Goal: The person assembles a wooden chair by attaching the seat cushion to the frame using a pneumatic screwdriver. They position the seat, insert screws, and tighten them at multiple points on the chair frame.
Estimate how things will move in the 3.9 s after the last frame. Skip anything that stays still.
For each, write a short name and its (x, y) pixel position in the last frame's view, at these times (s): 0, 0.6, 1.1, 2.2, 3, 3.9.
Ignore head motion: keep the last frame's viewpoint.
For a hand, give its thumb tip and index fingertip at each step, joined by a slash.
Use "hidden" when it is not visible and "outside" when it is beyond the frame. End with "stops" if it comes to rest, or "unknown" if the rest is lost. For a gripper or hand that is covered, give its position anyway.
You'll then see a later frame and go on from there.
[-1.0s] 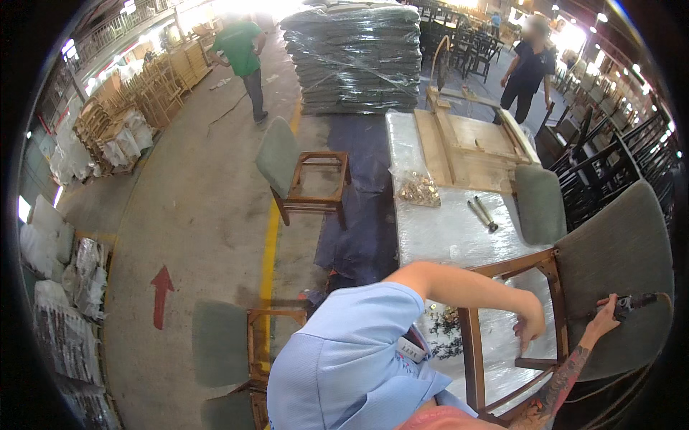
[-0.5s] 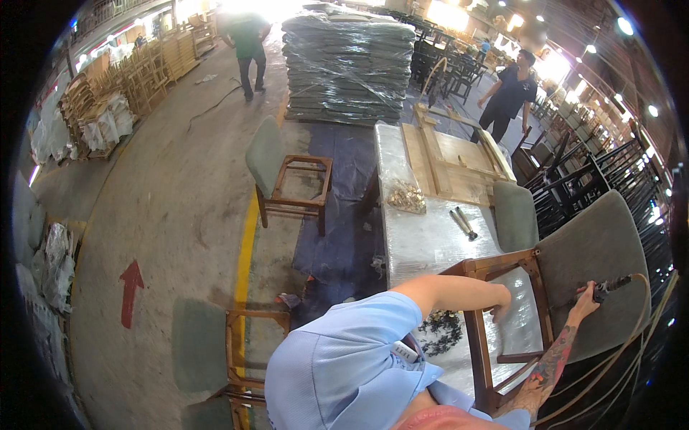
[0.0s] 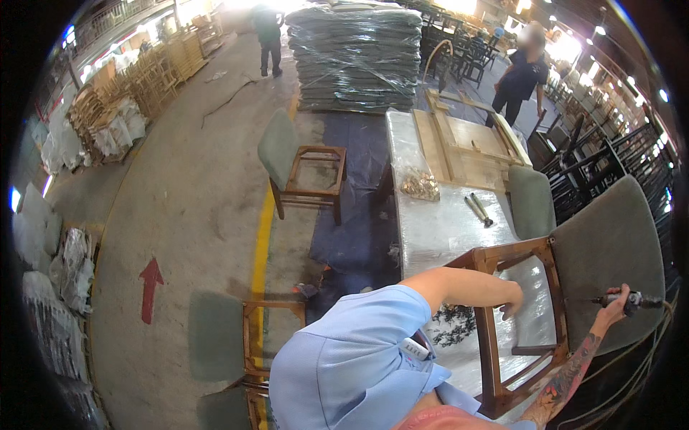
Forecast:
black pneumatic screwdriver: (629, 301) (572, 344) (540, 343) (525, 352) stops
left hand: (499, 325)/(498, 314) (490, 340)/(487, 326) (491, 342)/(487, 328) (487, 356)/(486, 347) (489, 349)/(487, 345) (493, 352)/(490, 350)
right hand: (627, 288)/(622, 289) (569, 327)/(571, 320) (529, 327)/(534, 323) (519, 339)/(526, 329) (514, 341)/(523, 331) (514, 342)/(523, 332)

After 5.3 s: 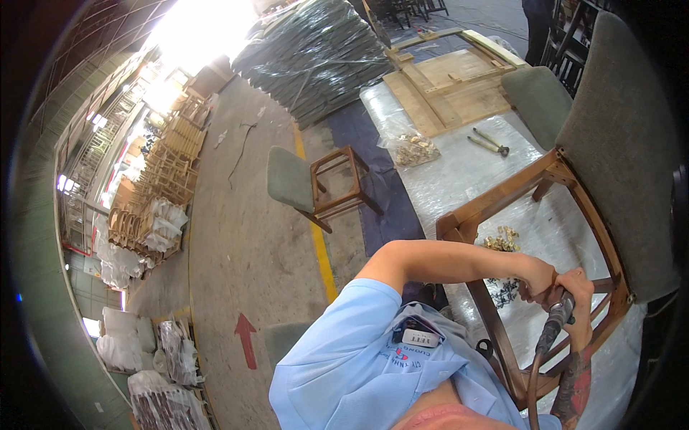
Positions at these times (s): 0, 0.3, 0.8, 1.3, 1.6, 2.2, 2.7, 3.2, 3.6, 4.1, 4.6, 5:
left hand: (541, 308)/(536, 303) (551, 303)/(546, 300) (553, 303)/(548, 296) stops

